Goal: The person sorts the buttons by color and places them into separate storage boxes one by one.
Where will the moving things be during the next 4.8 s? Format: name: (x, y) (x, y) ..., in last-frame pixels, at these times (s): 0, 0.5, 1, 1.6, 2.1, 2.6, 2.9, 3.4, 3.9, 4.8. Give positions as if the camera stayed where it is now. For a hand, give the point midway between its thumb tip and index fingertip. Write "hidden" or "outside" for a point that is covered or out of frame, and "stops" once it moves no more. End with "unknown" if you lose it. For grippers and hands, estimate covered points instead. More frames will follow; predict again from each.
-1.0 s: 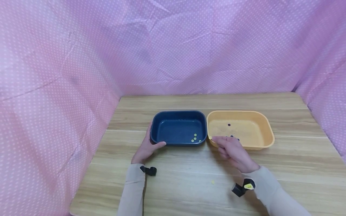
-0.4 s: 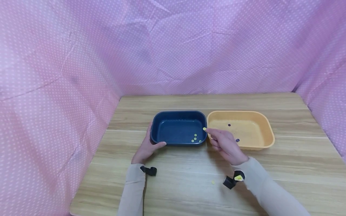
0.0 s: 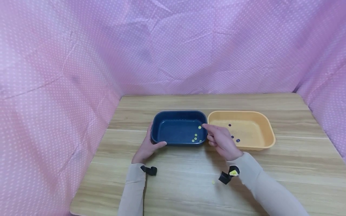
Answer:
small yellow button: (214, 182) (214, 182) hidden hidden hidden hidden hidden hidden (207, 161) (210, 136)
right hand: (204, 128) (204, 136) (207, 182) (211, 181) (210, 184) (220, 177) (221, 179) (220, 177) (208, 163) (212, 141)

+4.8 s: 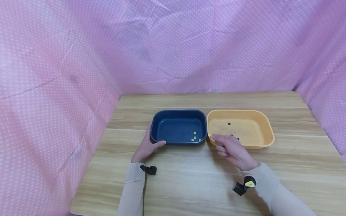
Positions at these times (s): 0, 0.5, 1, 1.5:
small yellow button: (209, 136) (207, 131) (200, 129) hidden
right hand: (212, 141) (210, 136) (203, 133) (201, 130)

